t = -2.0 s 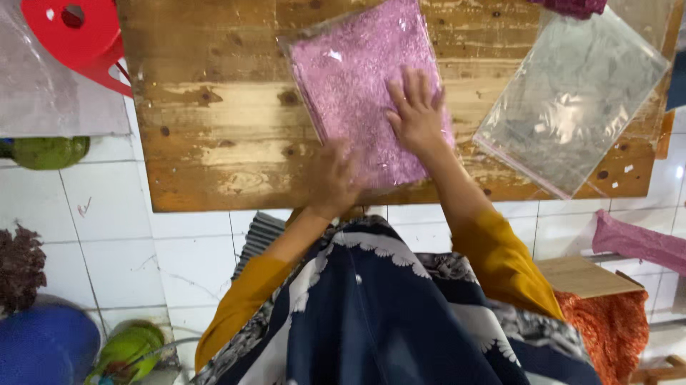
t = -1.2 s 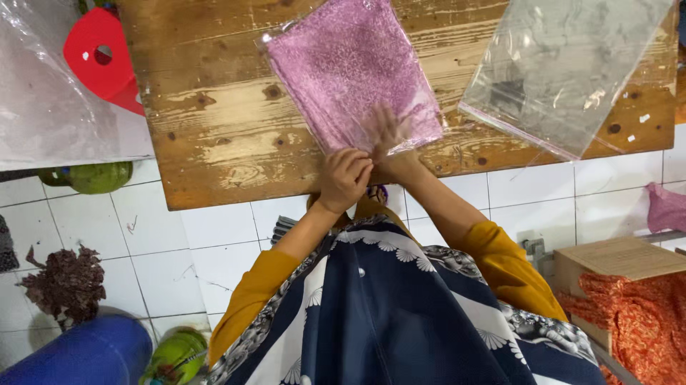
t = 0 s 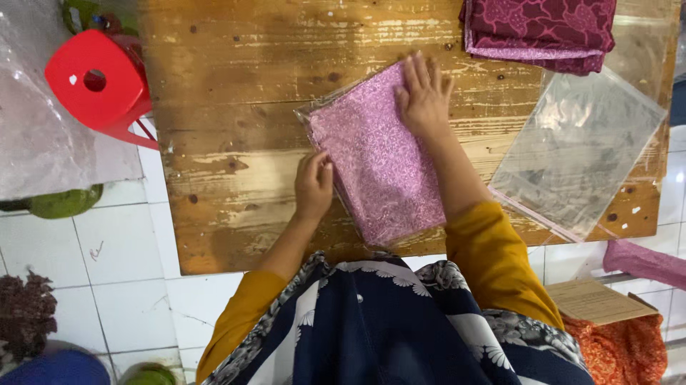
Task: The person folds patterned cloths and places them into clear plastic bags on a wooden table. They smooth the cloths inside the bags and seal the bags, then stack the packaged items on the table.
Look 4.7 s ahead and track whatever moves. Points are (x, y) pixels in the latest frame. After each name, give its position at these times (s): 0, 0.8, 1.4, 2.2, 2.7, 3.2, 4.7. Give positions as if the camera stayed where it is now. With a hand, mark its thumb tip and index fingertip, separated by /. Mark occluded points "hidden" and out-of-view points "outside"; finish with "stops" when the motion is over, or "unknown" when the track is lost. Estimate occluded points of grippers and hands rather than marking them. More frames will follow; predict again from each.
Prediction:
pink patterned cloth in clear plastic bag: (381, 152) (377, 148) (370, 140) (377, 161) (377, 151) (377, 152) (361, 138)
left hand: (334, 164)/(330, 150) (403, 217)/(401, 213) (406, 240)/(406, 229) (370, 58)/(361, 53) (352, 67)/(351, 58) (361, 83)/(358, 68) (305, 186)/(282, 152)
right hand: (398, 80)/(410, 54) (413, 239)/(406, 228) (353, 84)/(363, 54) (356, 146)/(366, 112) (352, 132)/(359, 97) (371, 160)/(384, 127) (438, 114)/(430, 100)

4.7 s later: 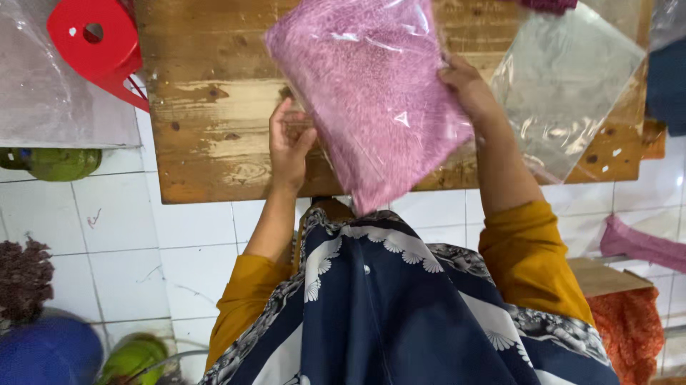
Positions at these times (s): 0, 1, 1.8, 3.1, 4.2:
pink patterned cloth in clear plastic bag: (370, 91) (379, 108) (380, 95) (378, 128) (385, 118)
left hand: (313, 129)/(291, 99) (359, 167)/(356, 163) (351, 174)/(346, 158) (319, 116)/(300, 79) (352, 190)/(350, 187)
right hand: (446, 72)/(439, 61) (378, 187)/(374, 166) (342, 120)/(350, 91) (365, 151)/(367, 123) (368, 188)/(368, 155)

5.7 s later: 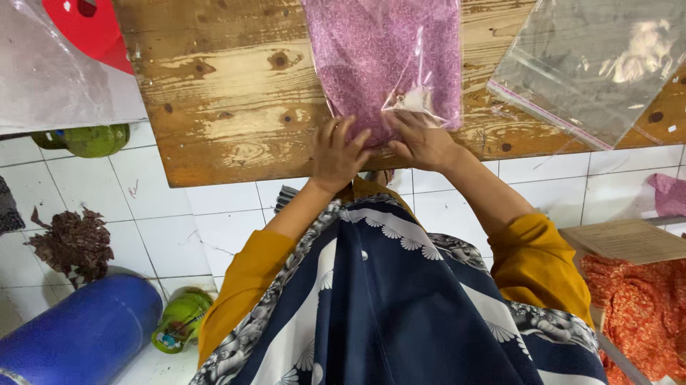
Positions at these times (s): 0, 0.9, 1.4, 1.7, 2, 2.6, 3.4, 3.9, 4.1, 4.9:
pink patterned cloth in clear plastic bag: (386, 53) (381, 52) (387, 57) (390, 55) (384, 51) (387, 52) (385, 54) (376, 50) (377, 51) (368, 54)
left hand: (370, 150)/(366, 130) (329, 104)/(311, 92) (338, 101)/(342, 103) (343, 89)/(345, 103) (348, 87)/(344, 105) (334, 90)/(330, 90) (352, 145)/(338, 128) (350, 145)/(339, 130) (339, 134)/(331, 121) (360, 100)/(359, 67)
right hand: (389, 147)/(384, 110) (368, 53)/(385, 15) (341, 83)/(341, 47) (348, 79)/(340, 50) (384, 27)/outside (358, 122)/(357, 91) (357, 165)/(355, 119) (341, 154)/(332, 124) (339, 158)/(333, 113) (355, 162)/(361, 121)

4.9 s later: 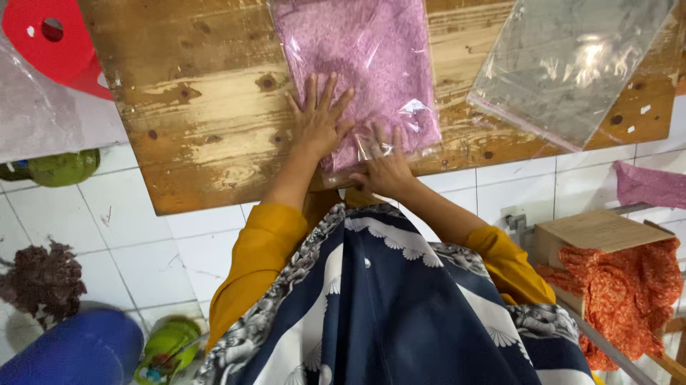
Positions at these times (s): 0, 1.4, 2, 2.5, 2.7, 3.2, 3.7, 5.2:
pink patterned cloth in clear plastic bag: (359, 77) (383, 121) (389, 159) (349, 94) (343, 83) (338, 79) (346, 78) (338, 71)
left hand: (352, 122)/(350, 89) (314, 130)/(337, 141) (292, 141)/(311, 141) (327, 163)/(300, 130) (351, 176)/(347, 144) (335, 99)/(321, 65) (318, 56)/(304, 26) (331, 164)/(321, 149)
right hand: (348, 183)/(353, 142) (444, 118)/(437, 99) (492, 101)/(484, 99) (444, 125)/(445, 103) (434, 134)/(440, 102) (375, 99)/(377, 62) (346, 37)/outside (367, 60)/(369, 21)

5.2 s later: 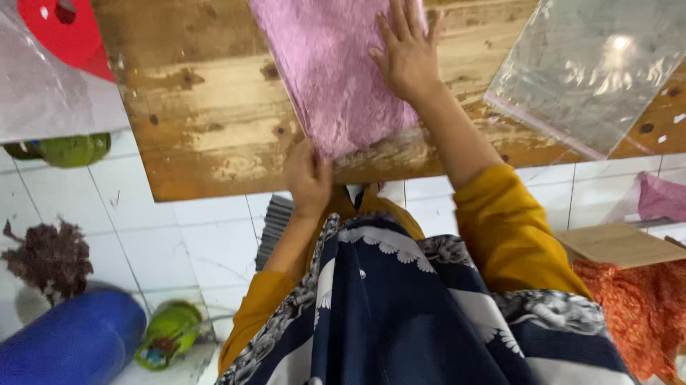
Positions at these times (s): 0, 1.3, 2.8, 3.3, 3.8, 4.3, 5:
pink patterned cloth in clear plastic bag: (341, 62) (360, 75) (348, 61) (351, 65) (352, 68) (342, 66) (351, 74)
left hand: (330, 157)/(320, 142) (334, 152)/(332, 149) (315, 139)/(310, 125) (291, 110)/(288, 94) (299, 64)/(306, 49) (308, 89)/(300, 53) (292, 139)/(288, 138)
right hand: (371, 53)/(375, 12) (361, 175)/(349, 163) (303, 109)/(298, 71) (305, 109)/(293, 74) (305, 120)/(300, 80) (312, 140)/(312, 101) (345, 181)/(341, 157)

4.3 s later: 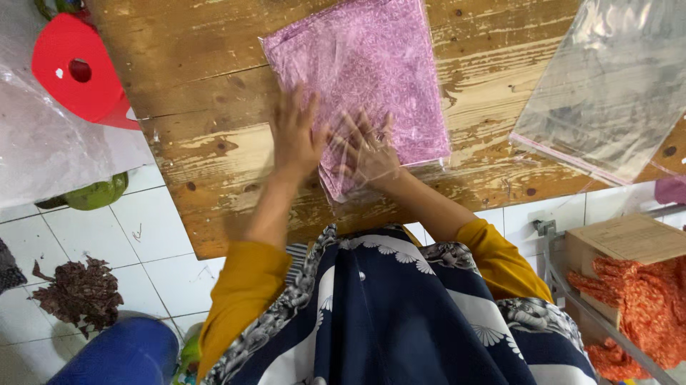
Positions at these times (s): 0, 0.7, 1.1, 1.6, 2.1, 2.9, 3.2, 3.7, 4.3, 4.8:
pink patterned cloth in clear plastic bag: (359, 94) (368, 100) (377, 105) (376, 97) (371, 99) (356, 99) (348, 107) (357, 111) (358, 119) (352, 111)
left hand: (327, 120)/(317, 87) (314, 168)/(309, 167) (334, 182)/(339, 179) (334, 177)/(342, 181) (331, 175)/(338, 177) (316, 183)/(322, 186) (329, 197)/(322, 187) (331, 197)/(335, 187) (332, 205)/(341, 196) (324, 193)/(328, 187)
right hand: (334, 168)/(330, 129) (371, 205)/(364, 182) (346, 193)/(342, 188) (342, 195)/(345, 189) (350, 196)/(350, 190) (619, 94)/(605, 92) (666, 48)/outside (429, 171)/(421, 159) (439, 170)/(433, 166) (441, 153)/(434, 149)

